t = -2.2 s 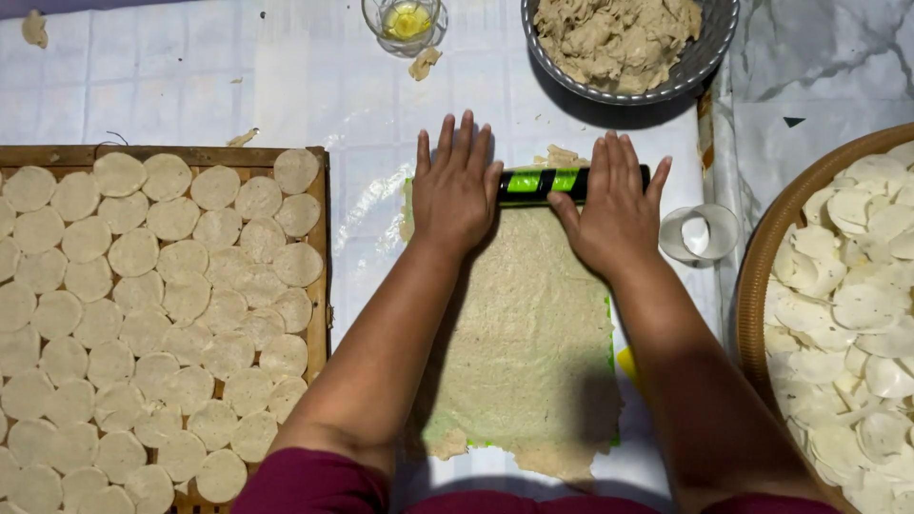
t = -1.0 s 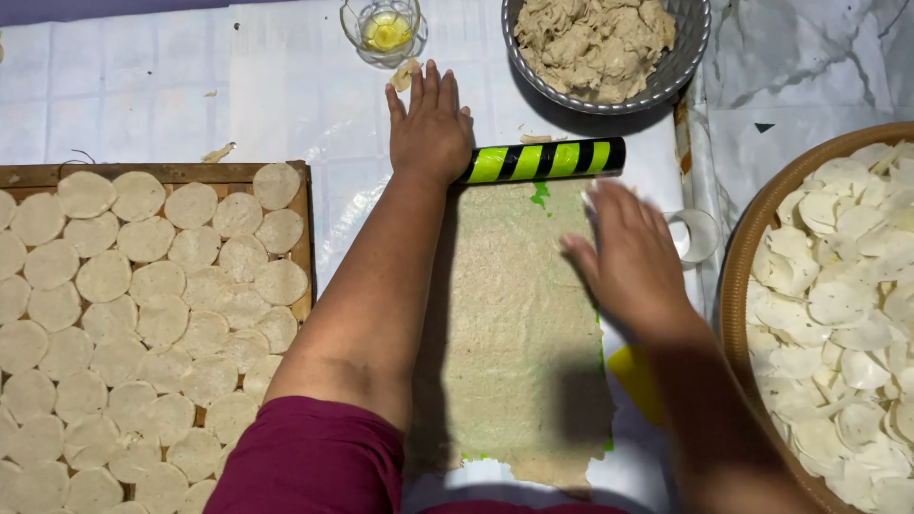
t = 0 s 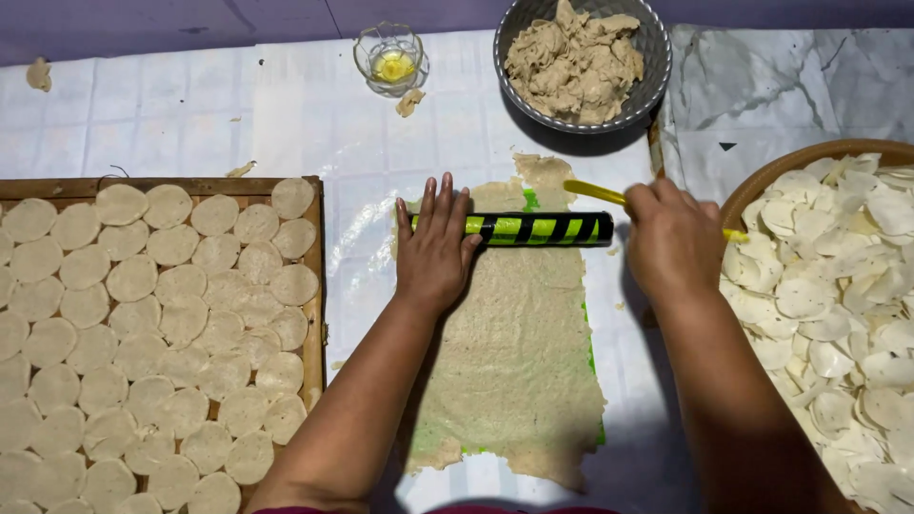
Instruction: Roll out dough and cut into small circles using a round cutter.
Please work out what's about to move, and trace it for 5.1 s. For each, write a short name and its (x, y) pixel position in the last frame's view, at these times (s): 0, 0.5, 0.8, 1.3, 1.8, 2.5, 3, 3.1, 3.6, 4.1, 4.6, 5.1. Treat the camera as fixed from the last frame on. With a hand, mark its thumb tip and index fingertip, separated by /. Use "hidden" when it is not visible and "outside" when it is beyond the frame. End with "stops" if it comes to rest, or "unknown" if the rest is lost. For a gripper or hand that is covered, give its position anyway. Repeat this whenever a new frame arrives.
green and black striped rolling pin: (511, 230) (507, 232) (508, 235) (508, 234) (512, 235) (499, 188) (501, 197) (501, 202) (500, 215) (501, 190) (503, 203) (498, 238)
yellow plastic spatula: (643, 207) (626, 172) (636, 178) (610, 178) (625, 222) (610, 355) (617, 346) stops
left hand: (482, 234)/(465, 191) (478, 251)/(465, 205) (479, 256)/(467, 211) (477, 257)/(468, 211) (469, 258)/(470, 213) (461, 218)/(452, 178) (467, 218)/(471, 177) (474, 209)/(470, 175) (469, 225)/(457, 184) (465, 159)/(448, 133) (466, 190)/(449, 154) (464, 259)/(454, 219)
right hand: (629, 212)/(633, 211) (609, 168)/(604, 174) (625, 173)/(633, 178) (598, 181)/(603, 188) (615, 230)/(598, 204) (608, 316)/(604, 284) (543, 178)/(564, 159) (542, 186)/(566, 164) (540, 216)/(572, 178) (537, 154)/(563, 146) (536, 187)/(566, 152) (542, 289)/(568, 241)

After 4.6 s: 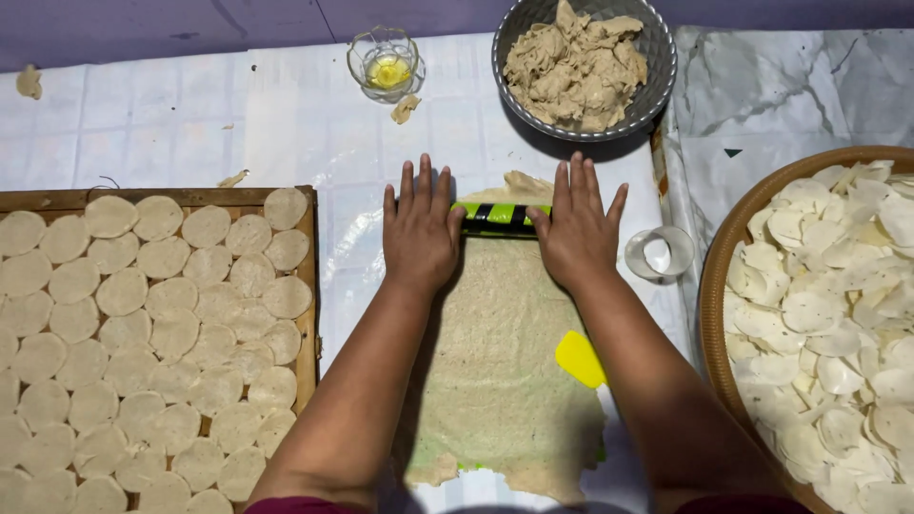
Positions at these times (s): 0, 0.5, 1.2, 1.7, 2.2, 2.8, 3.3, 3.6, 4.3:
green and black striped rolling pin: (500, 220) (495, 255) (498, 199) (495, 207) (491, 182) (480, 261) (486, 334) (484, 360) (490, 378)
left hand: (462, 207)/(446, 171) (460, 277)/(450, 237) (453, 160)/(438, 139) (455, 187)/(439, 156) (448, 130)/(418, 95) (447, 317)/(428, 272) (422, 276)/(399, 238) (450, 334)/(440, 299) (447, 341)/(434, 302)
right hand: (532, 204)/(563, 168) (539, 306)/(565, 257) (527, 173)/(555, 153) (525, 204)/(558, 177) (528, 141)/(553, 119) (548, 290)/(546, 250) (534, 304)/(545, 273) (513, 352)/(529, 309) (530, 356)/(538, 317)

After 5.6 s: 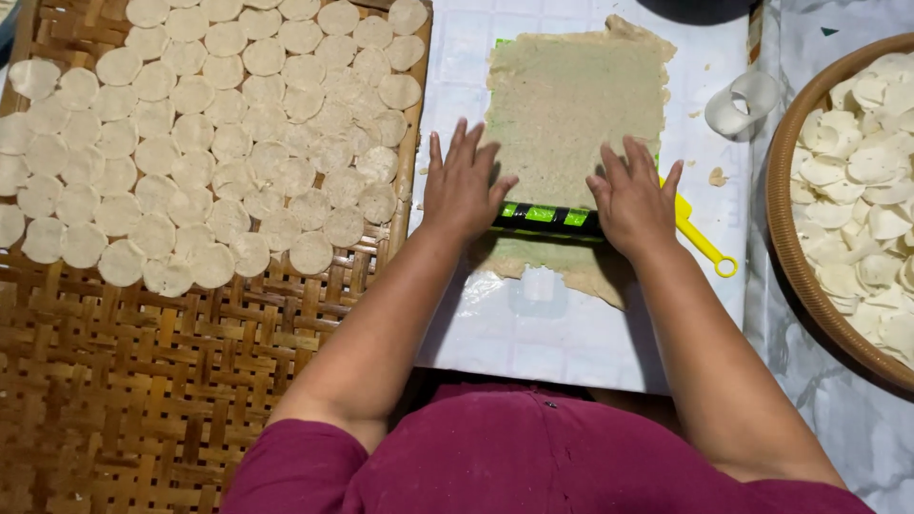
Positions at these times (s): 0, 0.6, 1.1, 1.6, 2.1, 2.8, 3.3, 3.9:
green and black striped rolling pin: (540, 218) (529, 275) (578, 240) (592, 229) (589, 245) (557, 289) (519, 164) (508, 73)
left hand: (516, 177)/(496, 149) (497, 269)/(489, 228) (529, 255)/(539, 214) (572, 178)/(559, 140) (563, 206)/(554, 168) (513, 293)/(532, 261) (477, 186)/(476, 143) (481, 19)/outside
right hand: (592, 176)/(605, 152) (569, 272)/(582, 231) (641, 271)/(640, 229) (645, 182)/(660, 153) (637, 213)/(661, 176) (613, 322)/(621, 276) (579, 187)/(579, 145) (543, 51)/(570, 24)

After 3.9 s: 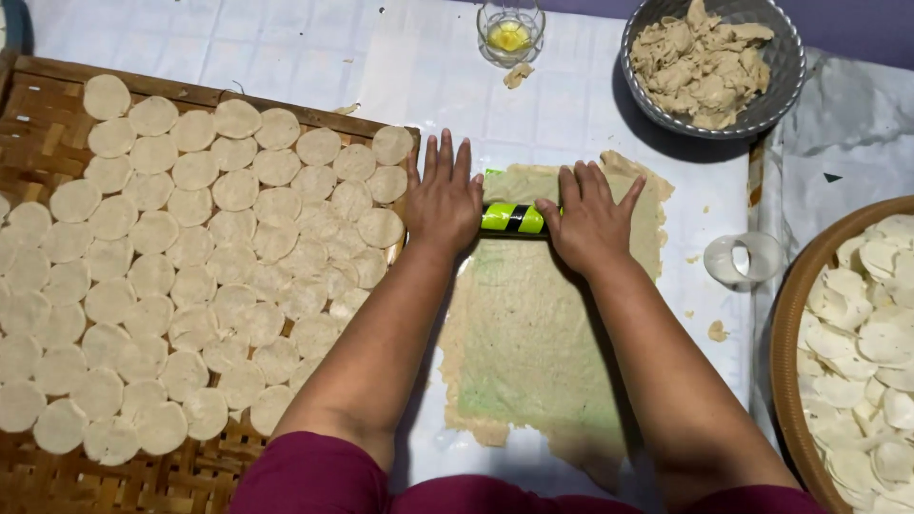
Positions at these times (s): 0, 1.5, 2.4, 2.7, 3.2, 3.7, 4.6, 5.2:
green and black striped rolling pin: (507, 217) (507, 297) (520, 369) (518, 397) (505, 451) (464, 337) (530, 337) (585, 329)
yellow plastic spatula: (705, 503) (705, 503) (705, 503) (705, 503) (694, 422) (727, 453) (750, 496) (750, 496)
left hand: (482, 175)/(466, 144) (475, 224)/(457, 199) (500, 305)/(475, 259) (504, 358)/(487, 311) (458, 447)/(475, 415) (450, 391)/(419, 350) (483, 375)/(478, 328) (565, 318)/(566, 277)
right hand: (540, 200)/(565, 172) (566, 331)/(562, 286) (575, 310)/(594, 269) (555, 369)/(568, 324) (671, 409)/(692, 384) (709, 463)/(733, 464) (663, 332)/(688, 272) (621, 314)/(637, 273)

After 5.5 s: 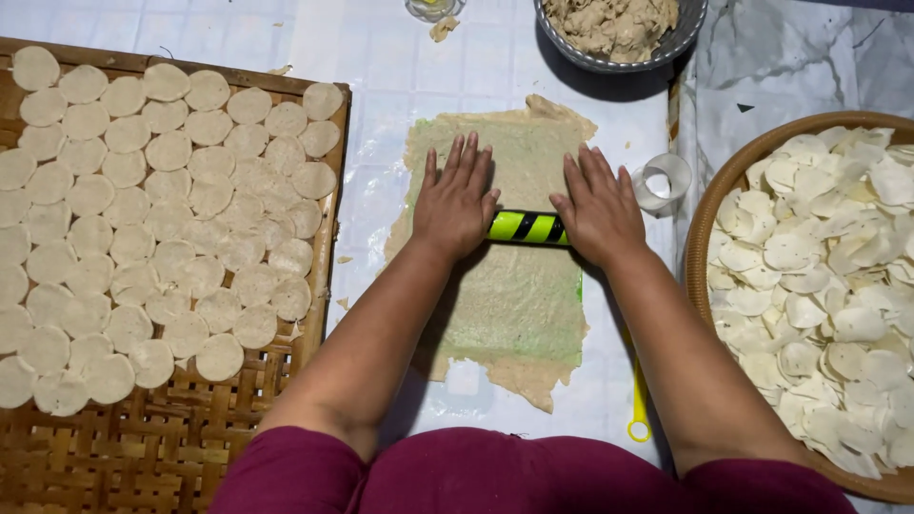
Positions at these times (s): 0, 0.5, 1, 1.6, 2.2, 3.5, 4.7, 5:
green and black striped rolling pin: (521, 227) (521, 266) (527, 261) (360, 185) (362, 212) (360, 226) stops
translucent round plastic cutter: (660, 183) (660, 183) (660, 183) (645, 262) (577, 338) (561, 318) (570, 289) (565, 294)
left hand: (499, 191)/(488, 151) (496, 275)/(489, 226) (491, 281)/(486, 237) (372, 243)/(332, 217) (380, 285)/(348, 252) (388, 298)/(377, 264) (393, 350)/(364, 303) (396, 349)/(368, 303)
right hand: (551, 193)/(568, 159) (549, 288)/(580, 241) (637, 187)/(674, 125) (636, 266)/(672, 229) (573, 366)/(579, 310) (546, 288)/(556, 299) (560, 288)/(581, 258) (552, 298)/(576, 270)

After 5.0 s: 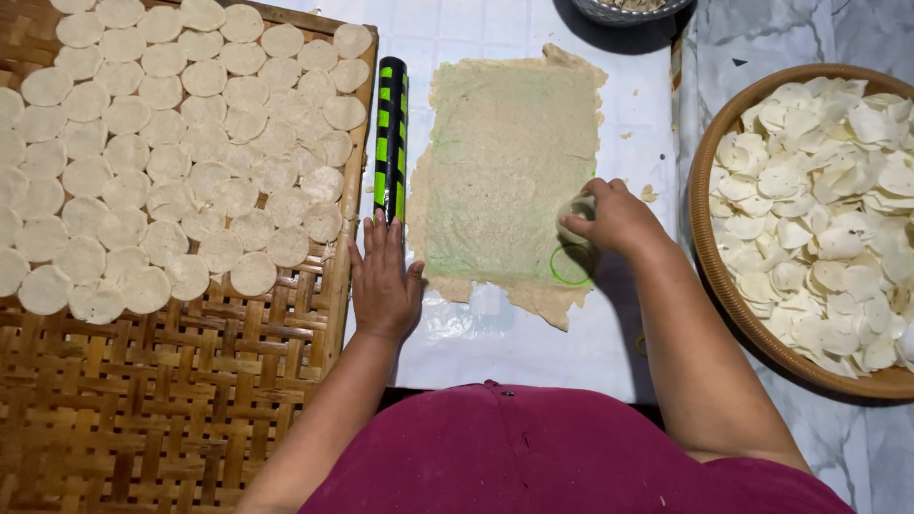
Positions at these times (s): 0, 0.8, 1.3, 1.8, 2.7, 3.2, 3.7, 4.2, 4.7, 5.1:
translucent round plastic cutter: (578, 220) (572, 224) (593, 171) (574, 179) (575, 185) (578, 136) (572, 136) (586, 122) (573, 98) (573, 95)
right hand: (567, 221)/(588, 199) (559, 214)/(584, 209) (578, 157)/(609, 150) (557, 166)/(585, 160) (561, 172)/(587, 165) (564, 118)/(590, 115) (557, 114)/(584, 116) (576, 93)/(594, 98) (561, 81)/(582, 72) (561, 75)/(583, 67)

